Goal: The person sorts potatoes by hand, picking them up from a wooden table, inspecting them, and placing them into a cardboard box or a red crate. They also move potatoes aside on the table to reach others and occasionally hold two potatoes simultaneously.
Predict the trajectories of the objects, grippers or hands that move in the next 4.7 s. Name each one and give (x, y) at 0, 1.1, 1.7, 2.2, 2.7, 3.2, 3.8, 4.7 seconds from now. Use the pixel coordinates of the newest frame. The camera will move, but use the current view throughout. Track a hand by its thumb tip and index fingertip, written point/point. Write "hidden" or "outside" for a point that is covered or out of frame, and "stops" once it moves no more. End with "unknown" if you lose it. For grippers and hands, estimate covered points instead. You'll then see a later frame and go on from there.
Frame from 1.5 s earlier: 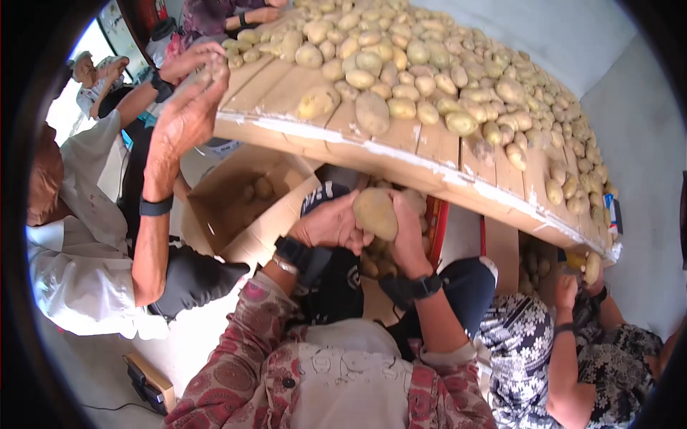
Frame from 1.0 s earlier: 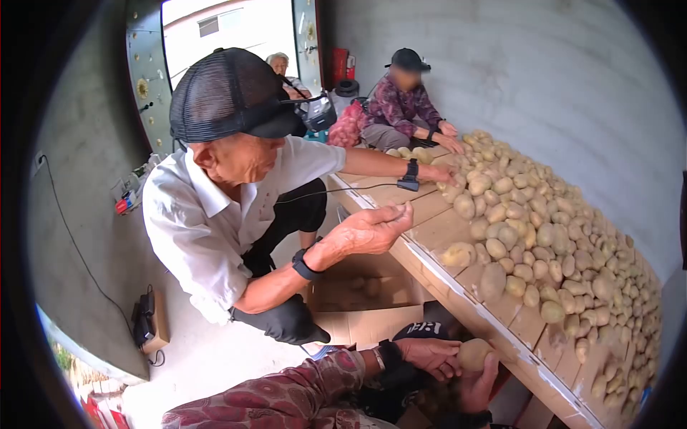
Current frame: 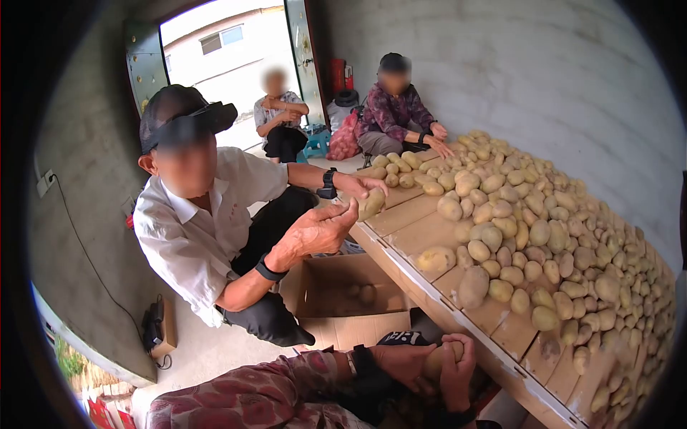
large tan potato: (442, 360) (440, 361) (439, 360) (440, 361) (451, 361) (472, 344) hidden hidden
left hand: (433, 347)/(447, 371) (436, 347)/(443, 376) (436, 346)/(443, 376) (434, 348)/(443, 376) (439, 353)/(448, 370) (424, 350)/(445, 352) (425, 350)/(446, 355) (407, 321)/(428, 328)
right hand: (448, 345)/(452, 340) (461, 339)/(452, 342) (460, 339)/(452, 341) (457, 340)/(451, 342) (455, 350)/(455, 346) (493, 338)/(484, 333) (473, 334)/(471, 326) (455, 405)/(460, 400)

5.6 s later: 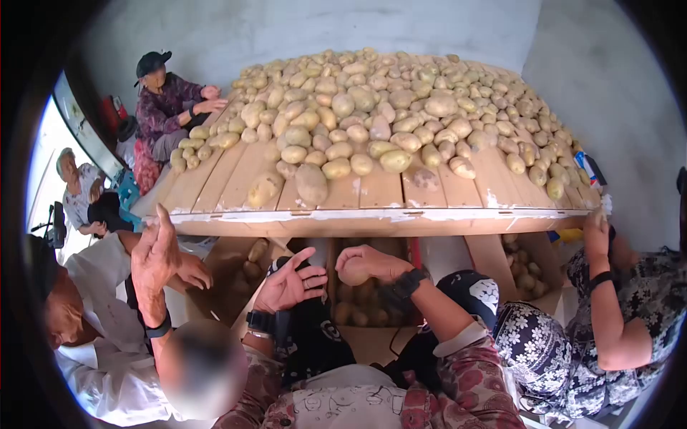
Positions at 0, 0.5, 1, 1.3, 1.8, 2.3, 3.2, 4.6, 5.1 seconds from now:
oval tan potato: (355, 271) (342, 269) (327, 266) (324, 265) (336, 189) stops
left hand: (288, 261)/(313, 253) (315, 262)/(343, 265) (310, 267)/(319, 246) (297, 266)/(312, 245) (294, 272)/(312, 252) unknown
right hand: (333, 265)/(326, 268) (327, 278)/(322, 251) (329, 263)/(327, 252) (327, 275)/(326, 252) (337, 197)/(352, 178) (339, 198)/(351, 184) (347, 195)/(353, 182) (386, 316)/(388, 302) (347, 236)/(343, 230)

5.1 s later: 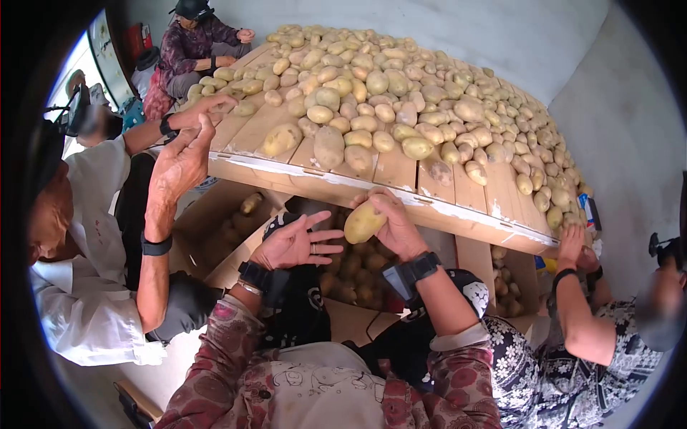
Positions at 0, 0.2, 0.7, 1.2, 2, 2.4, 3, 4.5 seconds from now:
long yellow potato: (364, 222) (344, 231) (352, 225) (410, 171) (386, 168) stops
left hand: (303, 210)/(331, 211) (326, 216)/(358, 239) (319, 219)/(338, 203) (314, 208)/(343, 204) (322, 211)/(347, 208) (316, 211)/(342, 210) (333, 271)/(336, 264) (352, 196)/(354, 190)
right hand: (374, 198)/(370, 192) (349, 205)/(344, 207) (361, 232)/(356, 209) (409, 175)/(418, 162) (382, 179)/(399, 168) (392, 184)/(409, 167) (431, 174)/(425, 176) (380, 214)/(378, 188)

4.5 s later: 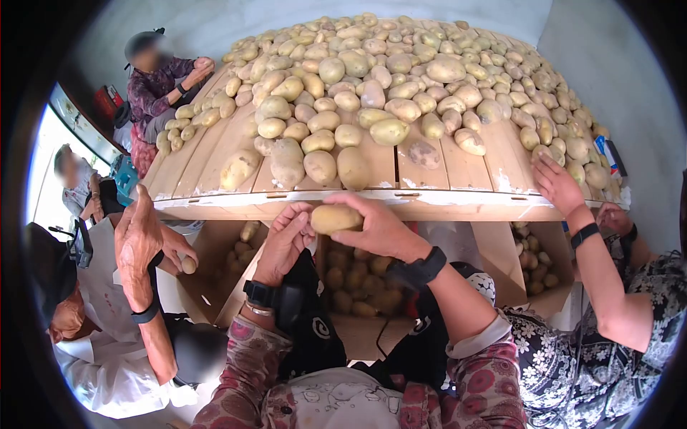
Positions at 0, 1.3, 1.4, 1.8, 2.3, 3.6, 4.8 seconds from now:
oblong yellow potato: (336, 219) (378, 154) stops
greenish-yellow potato: hidden hidden hidden hidden hidden (487, 175) (467, 167)
left hand: (306, 217)/(310, 209) (301, 214)/(284, 223) (298, 214)/(279, 222) (290, 212)/(277, 219) (282, 218)/(266, 226) (319, 225)/(301, 232) (301, 204)/(286, 214)
right hand: (336, 236)/(328, 203) (380, 185)/(386, 193) (366, 203)/(373, 215) (377, 287)/(380, 286) (380, 298)/(382, 293) (491, 165)/(500, 165) (373, 219)/(375, 228)

